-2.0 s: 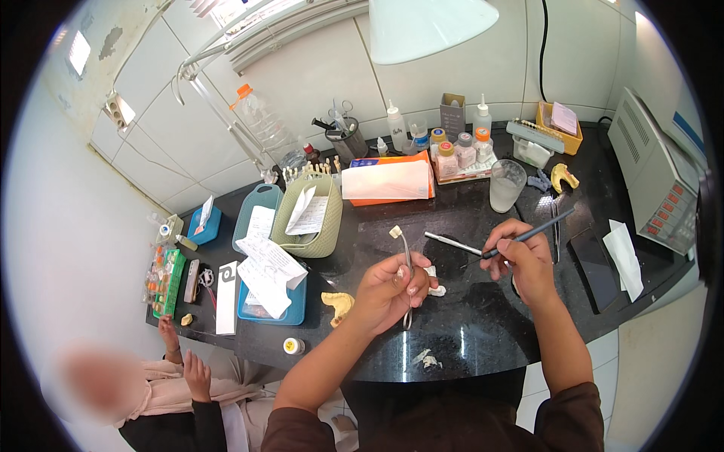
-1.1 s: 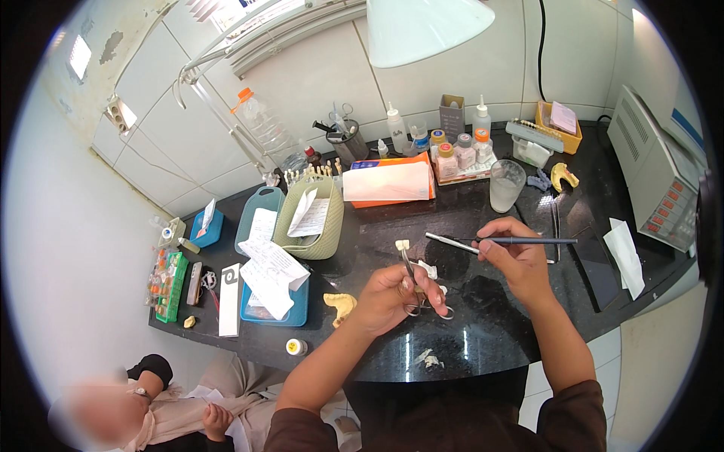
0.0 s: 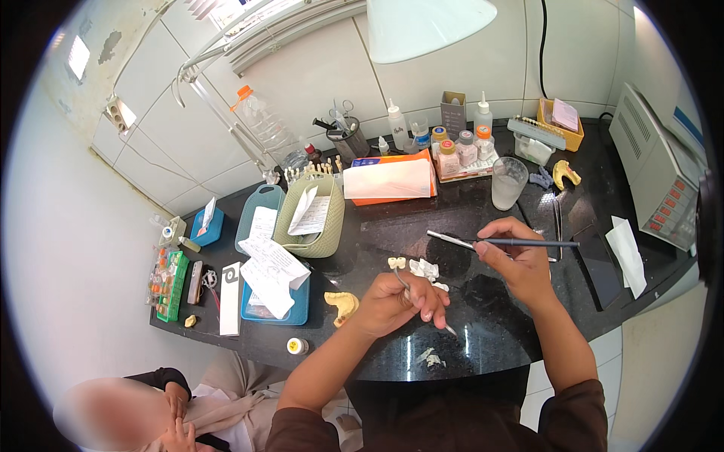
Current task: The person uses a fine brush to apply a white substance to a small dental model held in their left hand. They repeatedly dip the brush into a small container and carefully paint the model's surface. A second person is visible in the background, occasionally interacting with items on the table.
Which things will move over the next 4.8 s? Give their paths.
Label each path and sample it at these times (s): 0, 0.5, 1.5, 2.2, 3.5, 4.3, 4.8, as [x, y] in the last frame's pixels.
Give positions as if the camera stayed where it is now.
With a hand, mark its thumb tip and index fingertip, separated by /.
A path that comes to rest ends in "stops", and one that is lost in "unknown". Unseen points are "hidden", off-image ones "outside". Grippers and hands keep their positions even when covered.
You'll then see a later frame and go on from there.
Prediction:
metal forceps clamping a small white dental crown: [409, 289] [429, 307] [442, 327] [442, 327] [422, 285] [409, 275] [414, 277]
dark-handled fine brush: [520, 242] [523, 319] [503, 359] [502, 356] [474, 269] [480, 294] [477, 308]
silver metal craft knife: [456, 241] [456, 241] [456, 241] [456, 241] [458, 241] [439, 252] [423, 262]
left hand: [417, 299]/[414, 308] [431, 310]/[442, 316] [445, 321]/[457, 313] [447, 322]/[459, 313] [414, 284]/[427, 289] [401, 264]/[424, 249] [413, 268]/[431, 247]
right hand: [480, 249]/[483, 236] [481, 316]/[498, 306] [455, 349]/[483, 348] [455, 351]/[477, 347] [484, 248]/[484, 240] [480, 258]/[474, 241] [461, 277]/[456, 259]

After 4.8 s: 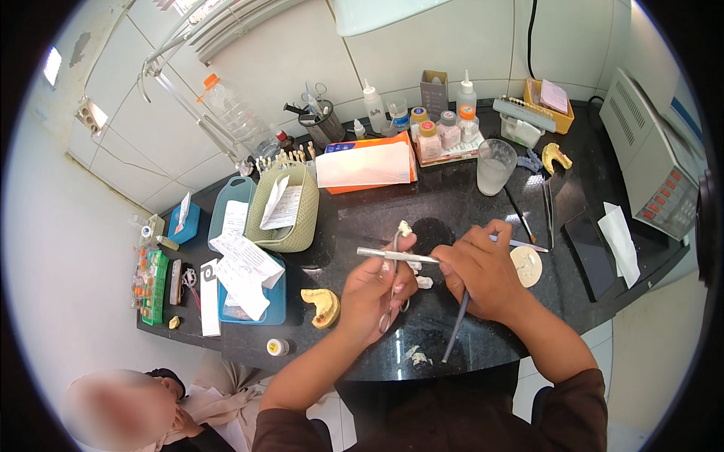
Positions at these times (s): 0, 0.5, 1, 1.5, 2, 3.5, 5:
metal forceps clamping a small white dental crown: [394, 273] [401, 276] [397, 270] [378, 259] [366, 249] [421, 283] [369, 229]
dark-handled fine brush: [464, 305] [463, 308] [464, 303] [466, 300] [454, 291] [497, 304] [495, 297]
silver metal craft knife: [403, 257] [400, 262] [402, 260] [404, 261] [419, 285] [442, 316] [448, 326]
left hand: [392, 264]/[412, 239] [398, 266]/[414, 244] [394, 264]/[409, 243] [377, 250]/[394, 237] [358, 254]/[381, 249] [394, 298]/[423, 270] [365, 235]/[371, 229]
right hand: [445, 272]/[439, 253] [444, 272]/[436, 255] [444, 270]/[439, 254] [451, 268]/[440, 253] [461, 268]/[448, 267] [454, 302]/[461, 291] [455, 305]/[455, 289]

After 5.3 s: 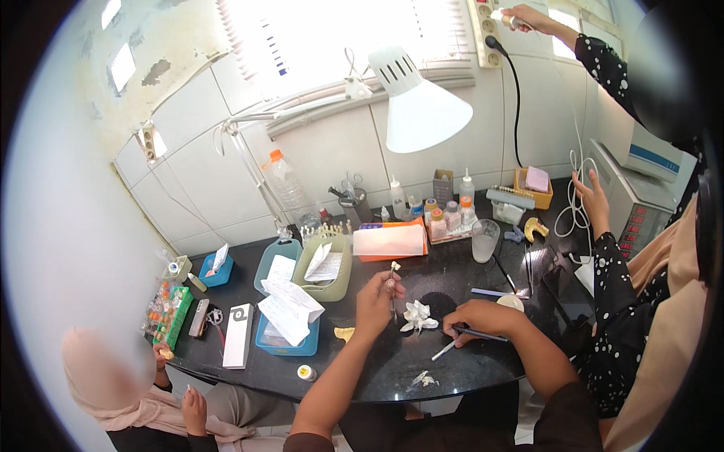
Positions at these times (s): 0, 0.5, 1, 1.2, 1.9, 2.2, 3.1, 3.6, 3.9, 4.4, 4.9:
metal forceps clamping a small white dental crown: [393, 287] [389, 283] [397, 297] [396, 299] [406, 310] [406, 313] [408, 319] [421, 305] [424, 314] [435, 324] [434, 321]
dark-handled fine brush: [477, 333] [498, 338] [476, 344] [471, 348] [474, 351] [475, 353] [469, 364] [498, 336] [495, 307] [481, 327] [481, 331]
silver metal craft knife: [446, 348] [440, 329] [453, 322] stops
left hand: [393, 282]/[398, 279] [388, 276]/[396, 276] [394, 284]/[401, 281] [398, 289]/[407, 289] [411, 301]/[422, 302] [412, 301]/[422, 305] [418, 302]/[427, 309] [420, 304]/[430, 304] [420, 313]/[430, 309] [417, 328]/[434, 312] [418, 328]/[433, 310]
right hand: [458, 348]/[457, 332] [455, 330]/[444, 326] [444, 356]/[444, 349] [443, 359]/[446, 353] [444, 364]/[447, 357] [444, 365]/[449, 358] [441, 379]/[447, 374] [472, 352]/[476, 344] [468, 307]/[479, 297] [459, 331]/[470, 322] [457, 333]/[468, 326]

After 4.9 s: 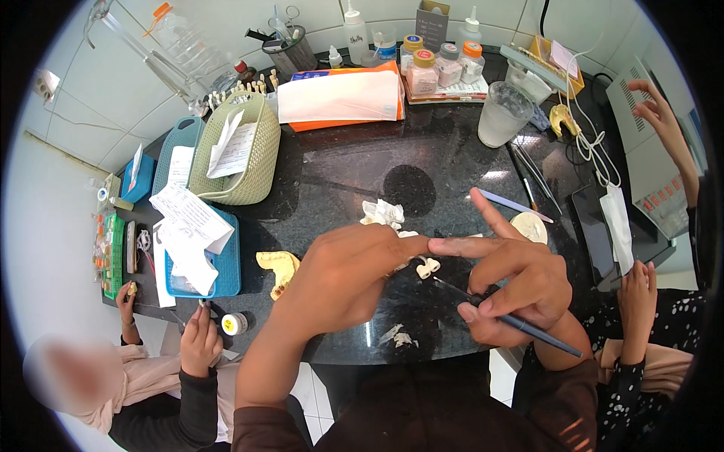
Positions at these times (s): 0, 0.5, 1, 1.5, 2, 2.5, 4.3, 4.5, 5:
metal forceps clamping a small white dental crown: [421, 262] [422, 260] [424, 261] [424, 260] [423, 260] [422, 260] [413, 293] stops
dark-handled fine brush: [511, 320] [498, 319] [496, 319] [497, 321] [493, 322] [494, 325] [492, 318] stops
left hand: [391, 269]/[421, 242] [386, 271]/[419, 241] [384, 270]/[416, 243] [385, 271]/[417, 241] [384, 273]/[415, 243] [384, 273]/[415, 243] [422, 272]/[434, 268] stops
right hand: [465, 303]/[492, 309] [454, 298]/[482, 306] [451, 298]/[479, 306] [451, 299]/[474, 307] [451, 301]/[470, 311] [449, 303]/[469, 313] [452, 297]/[460, 301] stops

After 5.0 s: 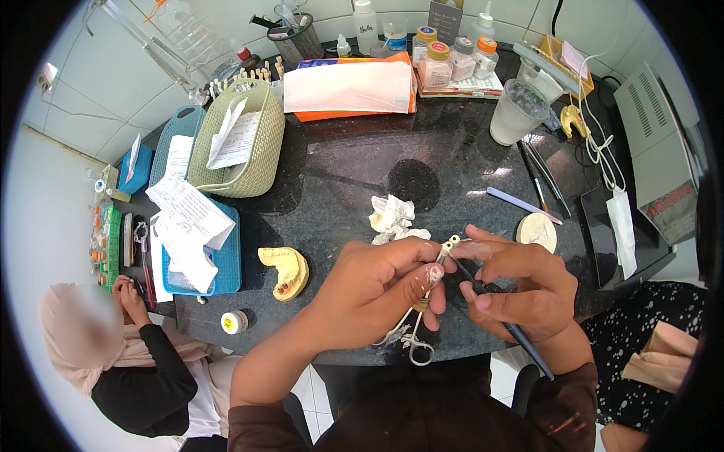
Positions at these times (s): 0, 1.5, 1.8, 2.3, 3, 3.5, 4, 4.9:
metal forceps clamping a small white dental crown: [425, 294] [426, 277] [424, 276] [427, 274] [424, 268] stops
dark-handled fine brush: [507, 322] [457, 217] [452, 226] [450, 232] [442, 231] [440, 231] [443, 233] [434, 235]
left hand: [436, 274]/[448, 270] [422, 250]/[429, 243] [422, 251]/[426, 244] [423, 252]/[423, 238] [420, 242]/[404, 241] [420, 240]/[406, 241] [417, 244]/[412, 246] [418, 246]/[400, 247]
right hand: [464, 303]/[477, 303] [480, 218]/[471, 191] [479, 223]/[468, 195] [485, 225]/[471, 195] [479, 233]/[463, 208] [473, 236]/[460, 209] stops

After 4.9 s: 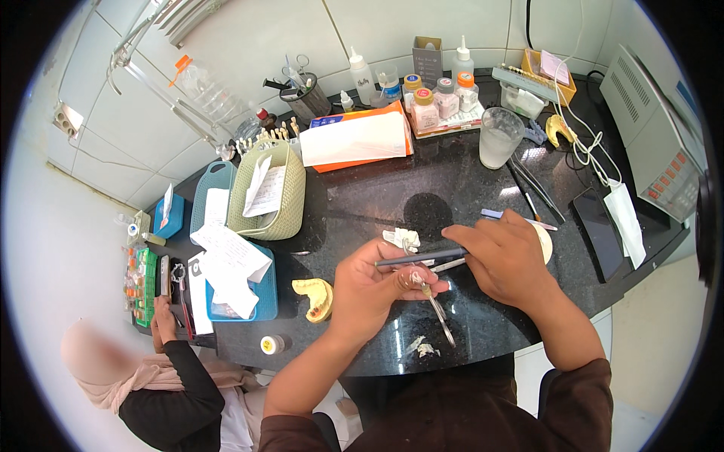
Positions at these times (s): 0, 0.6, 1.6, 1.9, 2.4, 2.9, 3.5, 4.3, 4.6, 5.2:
metal forceps clamping a small white dental crown: [423, 285] [422, 285] [421, 292] [427, 295] [434, 298] [435, 299] [436, 298] [436, 299] [436, 298] [416, 302]
dark-handled fine brush: [434, 255] [436, 250] [488, 243] [541, 265] [496, 315] [492, 313] [491, 313] [494, 318] [502, 315] [526, 300]
left hand: [417, 263]/[405, 267] [420, 264]/[410, 264] [413, 272]/[414, 266] [421, 277]/[414, 273] [431, 292]/[417, 280] [431, 292]/[424, 285] [432, 293]/[423, 287] [435, 297]/[422, 291] [433, 293]/[427, 285] [408, 280]/[418, 276]
right hand: [470, 252]/[455, 231] [468, 252]/[454, 230] [479, 254]/[472, 240] [487, 258]/[491, 255] [447, 297]/[479, 293] [448, 294]/[478, 292] [450, 298]/[477, 295] [449, 303]/[478, 299] [457, 300]/[485, 296] [474, 297]/[507, 283]

